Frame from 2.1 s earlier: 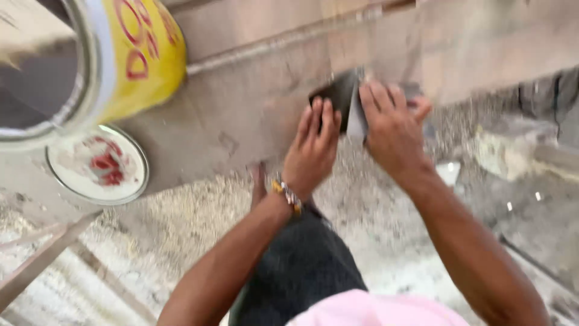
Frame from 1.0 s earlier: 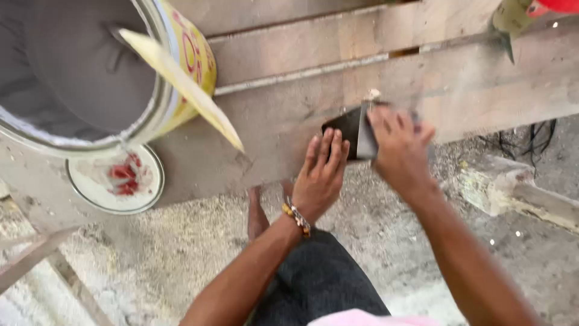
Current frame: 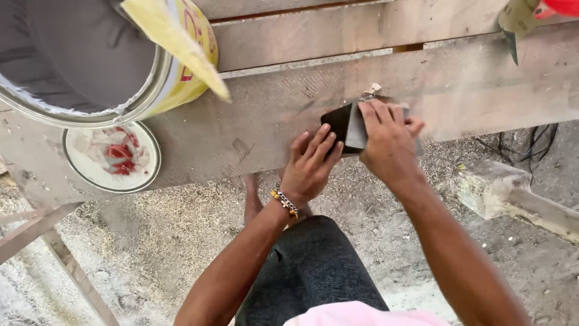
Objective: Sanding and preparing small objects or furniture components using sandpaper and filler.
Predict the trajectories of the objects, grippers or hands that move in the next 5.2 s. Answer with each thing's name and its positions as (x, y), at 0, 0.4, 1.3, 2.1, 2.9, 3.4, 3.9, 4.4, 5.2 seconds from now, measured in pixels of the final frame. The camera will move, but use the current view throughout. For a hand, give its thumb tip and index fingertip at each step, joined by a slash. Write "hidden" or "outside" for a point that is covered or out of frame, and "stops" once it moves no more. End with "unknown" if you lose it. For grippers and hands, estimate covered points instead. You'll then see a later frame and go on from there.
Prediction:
dark metal scraper plate: (346, 127) (351, 115) (353, 130) (348, 114) (346, 116) (339, 116) (339, 120) (338, 114) (339, 132)
gray square sanding sheet: (380, 129) (358, 146) (426, 189) (372, 136) (369, 128) (352, 147) (352, 155) (350, 150) (382, 114)
left hand: (333, 159)/(339, 143) (332, 162)/(340, 150) (337, 145)/(349, 111) (326, 179)/(330, 154) (327, 184)/(332, 156) (327, 187)/(323, 168) (326, 178)/(329, 155) (325, 180)/(324, 160) (338, 182)/(335, 154)
right hand: (367, 153)/(359, 116) (350, 145)/(348, 112) (429, 175)/(432, 177) (345, 156)/(349, 125) (336, 154)/(342, 119) (328, 161)/(323, 140) (333, 160)/(325, 138) (330, 163)/(326, 142) (364, 117)/(366, 90)

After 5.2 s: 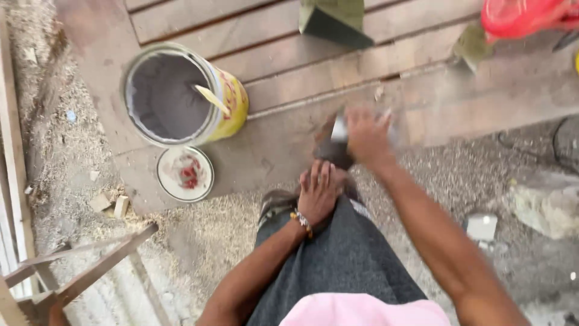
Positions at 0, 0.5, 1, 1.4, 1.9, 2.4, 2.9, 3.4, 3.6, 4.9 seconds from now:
dark metal scraper plate: (335, 148) (340, 144) (347, 146) (343, 144) (341, 139) (340, 140) (341, 138) (339, 136) stops
gray square sanding sheet: (364, 129) (423, 210) (387, 175) (369, 177) (375, 168) (378, 144) (382, 141) (371, 134) (374, 143) (365, 136)
left hand: (340, 187)/(333, 165) (348, 166)/(345, 148) (329, 158)/(326, 153) (336, 176)/(339, 156) (336, 177)/(343, 154) (334, 186)/(343, 162) (336, 182)/(343, 159) (337, 180)/(342, 158) (340, 167)/(341, 147) (338, 180)/(342, 157)
right hand: (350, 134)/(348, 113) (418, 201)/(434, 196) (392, 183)/(388, 164) (355, 185)/(355, 157) (357, 166)/(355, 142) (362, 157)/(357, 138) (369, 155)/(361, 134) (353, 143)/(354, 116) (355, 120)/(357, 94) (349, 149)/(350, 121)

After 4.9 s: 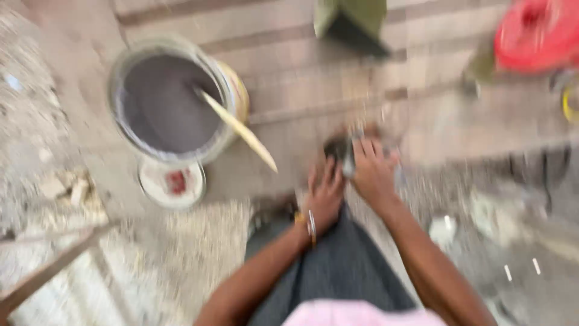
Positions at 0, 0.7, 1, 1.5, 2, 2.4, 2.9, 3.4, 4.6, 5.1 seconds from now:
dark metal scraper plate: (342, 152) (343, 157) (344, 156) (340, 156) (341, 156) (344, 153) (350, 147) (348, 150) (352, 154) (350, 163)
gray square sanding sheet: (371, 158) (377, 157) (381, 156) (368, 159) (374, 157) (369, 173) (356, 171) (350, 169) (413, 218) (372, 195)
left hand: (338, 199)/(345, 177) (339, 195)/(347, 172) (340, 196)/(346, 175) (341, 197)/(344, 177) (339, 187)/(342, 166) (342, 199)/(343, 179) (341, 209)/(342, 196) (341, 209)/(342, 196) (337, 169)/(348, 145) (338, 185)/(335, 159)
right hand: (353, 169)/(358, 142) (354, 163)/(359, 135) (359, 168)/(360, 139) (344, 168)/(351, 142) (358, 165)/(358, 141) (361, 179)/(356, 154) (341, 180)/(342, 155) (336, 188)/(332, 157) (409, 205)/(421, 199) (380, 187)/(380, 181)

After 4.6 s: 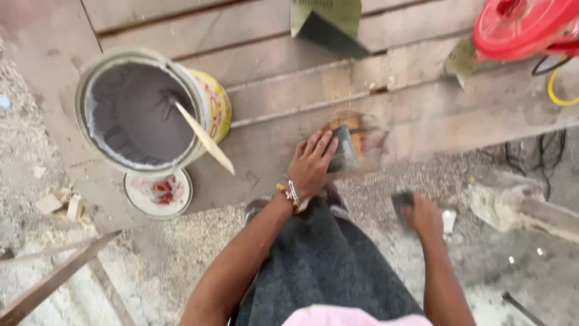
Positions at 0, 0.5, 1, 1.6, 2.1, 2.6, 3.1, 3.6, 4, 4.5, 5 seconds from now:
dark metal scraper plate: (337, 150) (337, 159) (339, 157) (338, 149) (334, 146) (335, 147) (335, 133) (343, 140) (342, 152) (340, 167) (332, 156)
gray square sanding sheet: (405, 210) (361, 190) (420, 175) (367, 182) (363, 167) (358, 166) (355, 157) (353, 164) (359, 173) (373, 171) (370, 161)
left hand: (323, 166)/(333, 141) (326, 181)/(322, 155) (332, 183)/(333, 152) (330, 187)/(334, 163) (329, 192)/(331, 170) (328, 195)/(331, 172) (327, 180)/(326, 161) (335, 191)/(334, 172) (336, 198)/(335, 174) (338, 196)/(337, 173) (333, 188)/(333, 166)
right hand: (400, 197)/(412, 191) (369, 181)/(369, 176) (414, 170)/(424, 162) (350, 185)/(346, 164) (341, 172)/(338, 151) (342, 165)/(336, 143) (336, 163)/(335, 143) (331, 170)/(332, 144) (342, 176)/(338, 156) (343, 162)/(340, 147) (337, 160)/(331, 136)

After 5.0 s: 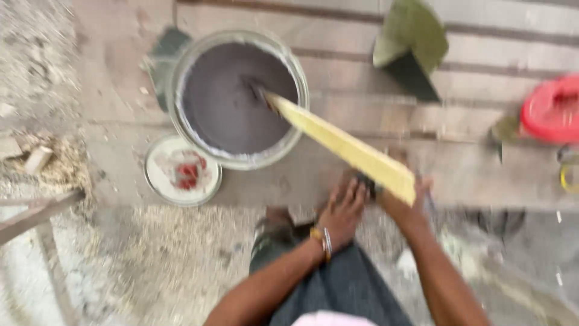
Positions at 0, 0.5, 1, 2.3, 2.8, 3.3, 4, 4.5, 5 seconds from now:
dark metal scraper plate: (365, 183) (367, 166) (368, 183) (366, 181) (368, 180) (356, 172) (364, 181) (360, 183) (379, 175)
gray square sanding sheet: (412, 199) (397, 186) (380, 202) (398, 199) (401, 199) (371, 182) (385, 196) (376, 196) (372, 210)
left hand: (358, 214)/(364, 192) (356, 209)/(362, 185) (356, 220)/(363, 197) (357, 221)/(364, 195) (360, 221)/(364, 195) (356, 214)/(361, 195) (354, 223)/(361, 202) (358, 226)/(362, 202) (351, 227)/(356, 211)
right hand: (376, 189)/(377, 165) (362, 178)/(371, 164) (368, 191)/(370, 174) (365, 196)/(371, 182) (365, 193)/(373, 177) (356, 186)/(360, 157) (368, 186)/(378, 173) (361, 187)/(369, 161) (365, 202)/(368, 183)

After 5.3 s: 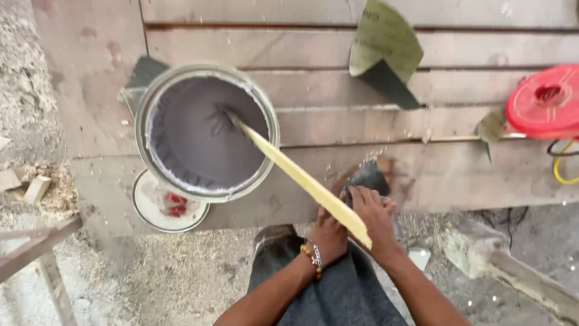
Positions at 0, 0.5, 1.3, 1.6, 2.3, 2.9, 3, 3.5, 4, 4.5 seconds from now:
dark metal scraper plate: (367, 180) (367, 183) (360, 189) (375, 190) (407, 209) outside outside outside outside outside
gray square sanding sheet: (367, 205) (376, 207) (399, 178) (448, 217) (473, 263) (563, 315) (559, 303) outside outside outside
left hand: (346, 234)/(352, 214) (349, 228)/(354, 205) (352, 232)/(357, 208) (380, 218)/(371, 183) (403, 218)/(398, 209) outside/(559, 305) outside/(543, 296) outside outside outside
right hand: (351, 205)/(356, 184) (359, 174)/(374, 144) (381, 182)/(384, 158) (448, 222)/(455, 223) (480, 260)/(483, 248) (559, 318)/outside (540, 321)/(578, 288) outside outside outside

